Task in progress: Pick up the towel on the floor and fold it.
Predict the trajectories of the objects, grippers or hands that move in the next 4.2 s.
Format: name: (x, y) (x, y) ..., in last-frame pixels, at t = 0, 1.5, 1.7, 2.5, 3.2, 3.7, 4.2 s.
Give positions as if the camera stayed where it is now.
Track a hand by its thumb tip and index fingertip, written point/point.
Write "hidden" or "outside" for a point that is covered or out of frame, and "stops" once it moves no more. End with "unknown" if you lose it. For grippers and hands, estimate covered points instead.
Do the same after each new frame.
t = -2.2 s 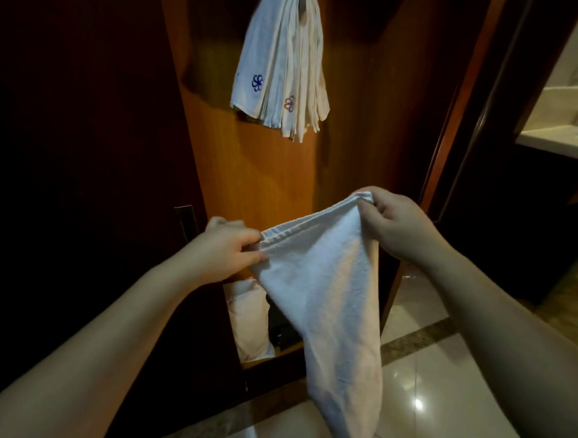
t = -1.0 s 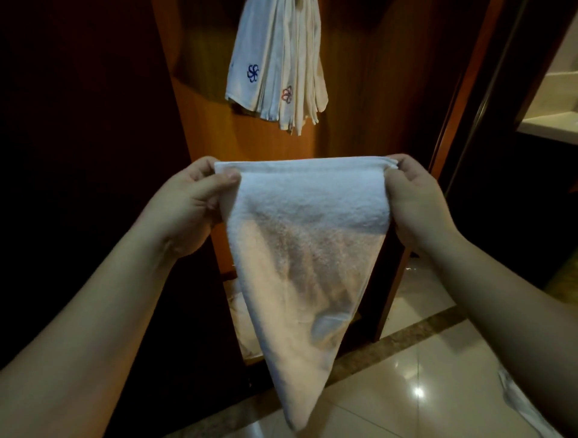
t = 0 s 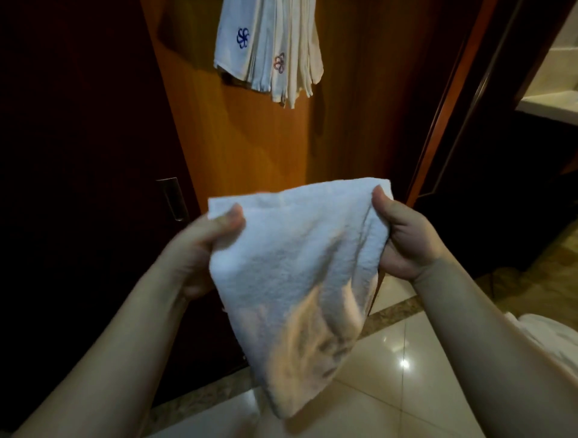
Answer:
white towel with red flower: (298, 280) (298, 317) (301, 320) (314, 312) (342, 258) (332, 273) (309, 249)
left hand: (255, 222)/(273, 213) (285, 276)/(309, 269) (291, 265)/(308, 259) (289, 220)/(311, 257) (339, 260)/(338, 233) (337, 200)/(342, 204) (290, 157)/(298, 168)
right hand: (367, 189)/(331, 193) (305, 285)/(284, 285) (312, 282)/(285, 284) (316, 258)/(298, 258) (390, 118)/(341, 152) (365, 197)/(322, 220) (321, 277)/(305, 270)

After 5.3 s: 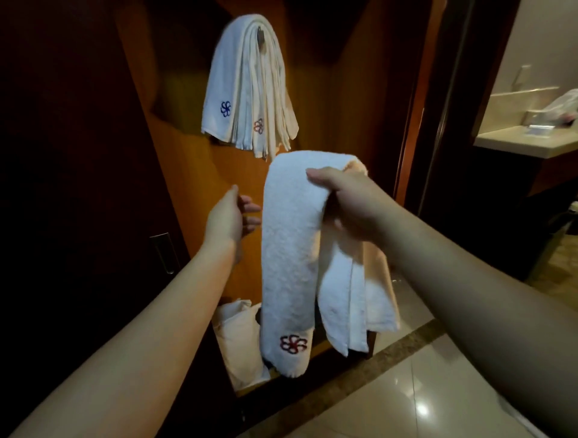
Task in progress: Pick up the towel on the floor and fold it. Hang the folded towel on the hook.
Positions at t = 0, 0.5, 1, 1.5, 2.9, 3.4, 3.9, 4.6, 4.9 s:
white towel with red flower: (296, 217) (266, 111) (281, 86) (260, 87) outside (241, 11) (241, 15) (225, 25) (220, 37)
right hand: (304, 173)/(294, 178) (279, 87)/(278, 102) (313, 59)/(319, 86) (336, 84)/(331, 112) outside outside/(261, 10) (274, 9)/(262, 24) (275, 46)/(266, 58) (294, 66)/(287, 88)

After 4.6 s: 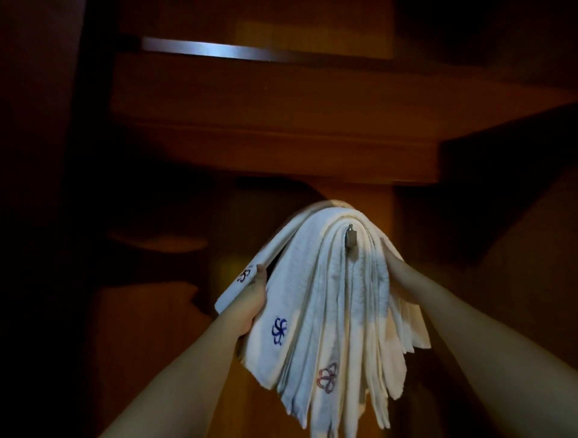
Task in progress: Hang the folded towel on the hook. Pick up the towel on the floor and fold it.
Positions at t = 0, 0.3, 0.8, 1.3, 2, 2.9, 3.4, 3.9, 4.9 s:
white towel with red flower: (303, 217) (288, 233) (232, 313) stops
left hand: (260, 257)/(271, 292) (252, 295)/(264, 326) (289, 388)/(287, 386) unknown
right hand: (374, 242)/(359, 252) (405, 276)/(389, 298) (431, 378)/(426, 374) unknown

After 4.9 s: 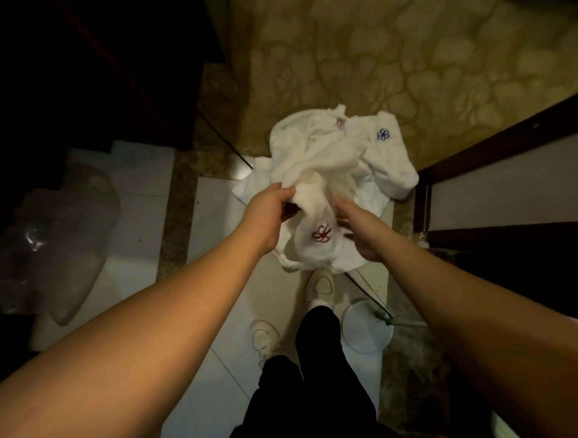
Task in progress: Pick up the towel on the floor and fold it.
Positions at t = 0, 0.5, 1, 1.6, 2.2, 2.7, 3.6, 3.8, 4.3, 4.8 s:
white towel with red flower: (314, 217) (273, 223) outside hidden hidden hidden hidden hidden hidden hidden
left hand: (293, 192)/(300, 188) (197, 173)/(206, 170) outside unknown
right hand: (331, 193)/(324, 204) (310, 233)/(290, 240) outside unknown

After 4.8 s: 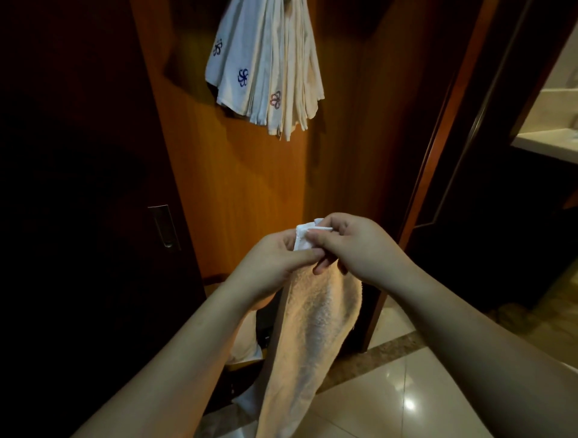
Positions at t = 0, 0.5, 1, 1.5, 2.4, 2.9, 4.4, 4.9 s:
white towel with red flower: (312, 321) (307, 321) (306, 308) (333, 301) (326, 309) (316, 333) (340, 326) (358, 309)
left hand: (320, 252)/(325, 241) (300, 233)/(314, 233) (268, 225)/(280, 224) (288, 227)/(301, 223) (281, 223)/(298, 226) (279, 270)/(297, 270) (272, 255)/(333, 275) (353, 253)/(358, 232)
right hand: (304, 227)/(308, 238) (324, 259)/(327, 264) (366, 244)/(370, 243) (402, 225)/(399, 231) (385, 231)/(363, 236) (339, 281)/(329, 271) (359, 258)/(339, 253) (364, 217)/(324, 186)

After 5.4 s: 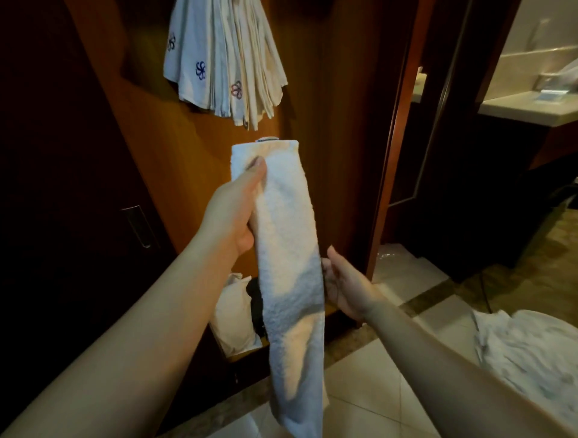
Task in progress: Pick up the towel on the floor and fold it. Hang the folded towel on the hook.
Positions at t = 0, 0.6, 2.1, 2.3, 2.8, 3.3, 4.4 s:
white towel with red flower: (291, 271) (274, 241) (299, 212) (290, 181) (277, 144) (310, 167) (292, 192)
left hand: (266, 158)/(267, 175) (235, 117)/(241, 129) (244, 177)/(256, 189) (294, 219)/(282, 203) (288, 191)/(276, 181) (233, 243)/(231, 239) (174, 235)/(175, 219)
right hand: (323, 245)/(295, 262) (298, 262)/(294, 258) (318, 159)/(294, 173) (301, 135)/(284, 156) (268, 117)/(267, 158) (339, 110)/(331, 139) (377, 139)/(377, 137)

